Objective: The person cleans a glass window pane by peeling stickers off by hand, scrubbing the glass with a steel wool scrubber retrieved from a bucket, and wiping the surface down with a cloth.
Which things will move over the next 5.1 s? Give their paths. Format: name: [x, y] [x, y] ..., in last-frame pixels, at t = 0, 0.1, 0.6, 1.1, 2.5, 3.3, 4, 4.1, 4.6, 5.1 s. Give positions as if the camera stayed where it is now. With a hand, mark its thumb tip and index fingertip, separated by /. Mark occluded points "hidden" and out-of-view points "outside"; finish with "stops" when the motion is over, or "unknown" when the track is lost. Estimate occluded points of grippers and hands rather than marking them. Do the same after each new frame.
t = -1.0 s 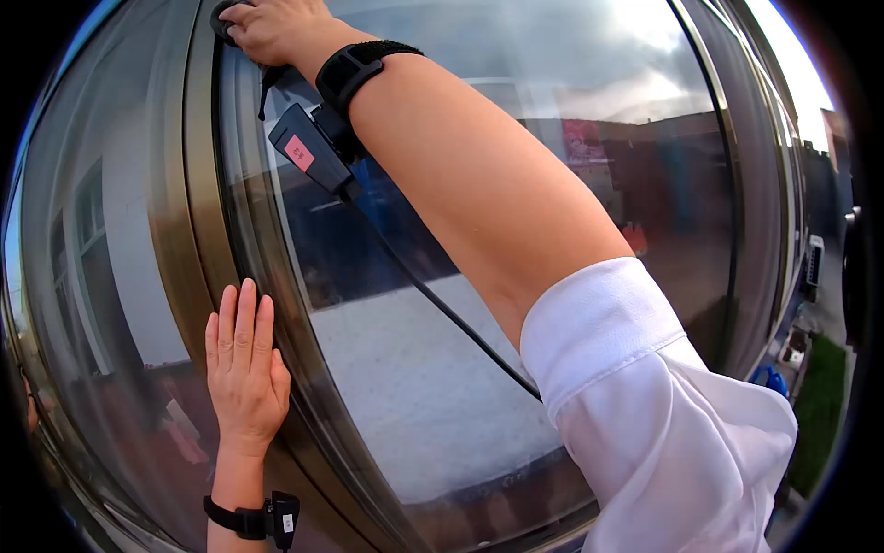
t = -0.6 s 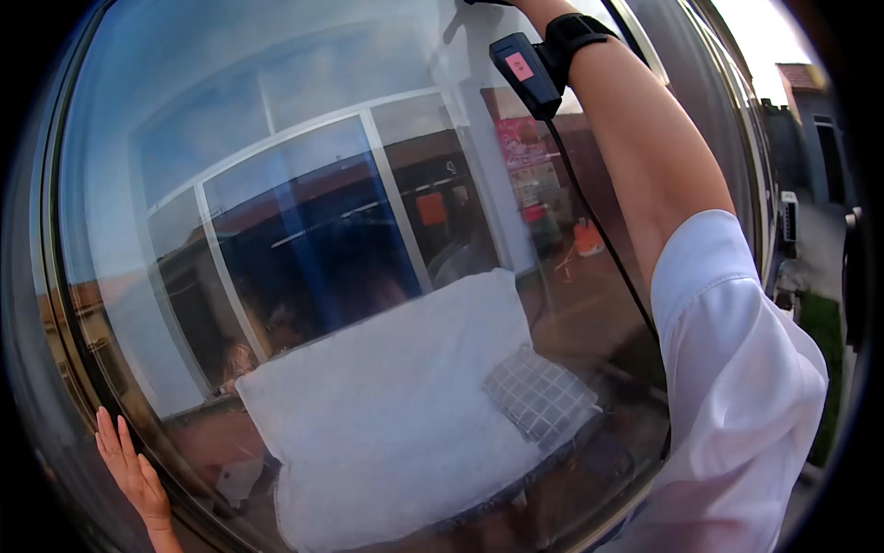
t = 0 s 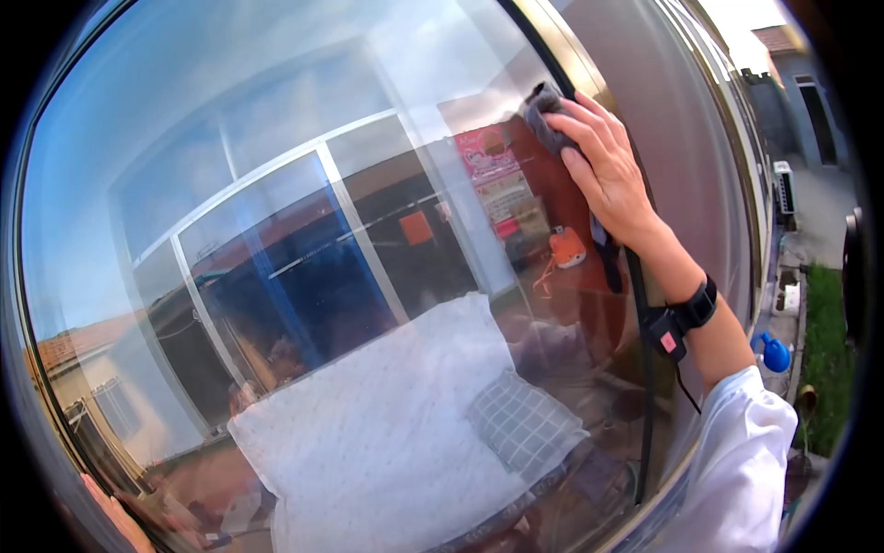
gray cloth with black trim: [551, 122] [600, 269] [467, 6] [566, 482] [169, 241] [92, 236] [87, 237] [60, 304] [189, 533] [154, 511]
left hand: [110, 487]/[87, 468] [108, 491]/[86, 473] [108, 494]/[87, 478] [105, 493]/[85, 476] [106, 496]/[85, 477] [107, 494]/[85, 476] [127, 502]/[100, 480] stops
right hand: [573, 152]/[554, 121] [613, 304]/[601, 280] [457, 1]/outside [571, 494]/[553, 497] [211, 297]/[176, 266] [118, 284]/[100, 242] [70, 232]/[68, 202] [77, 328]/[64, 304] [219, 542]/[194, 541] [181, 524]/[158, 522]

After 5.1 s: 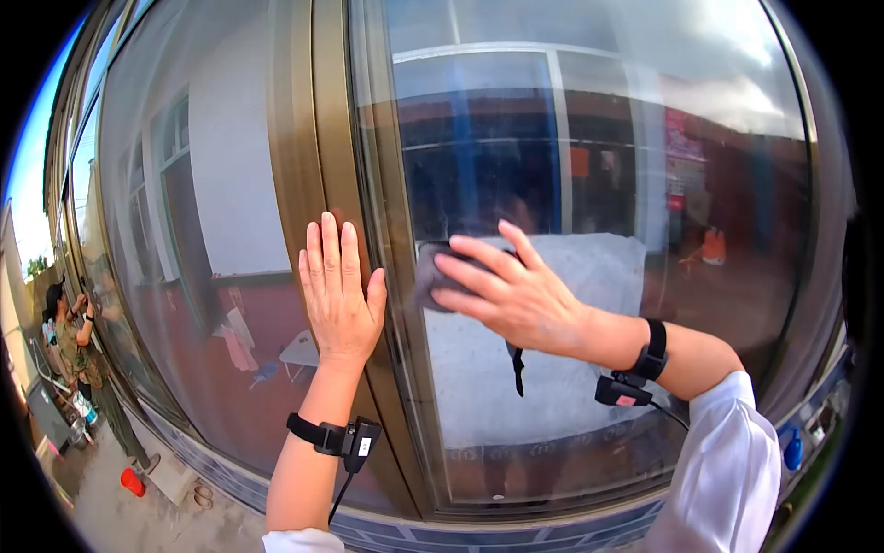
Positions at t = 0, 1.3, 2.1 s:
gray cloth with black trim: [445, 279] [476, 473] [483, 460]
left hand: [374, 269]/[348, 222] [392, 508]/[379, 485] [474, 448]/[467, 447]
right hand: [490, 306]/[452, 295] [480, 466]/[471, 460] [501, 457]/[490, 449]

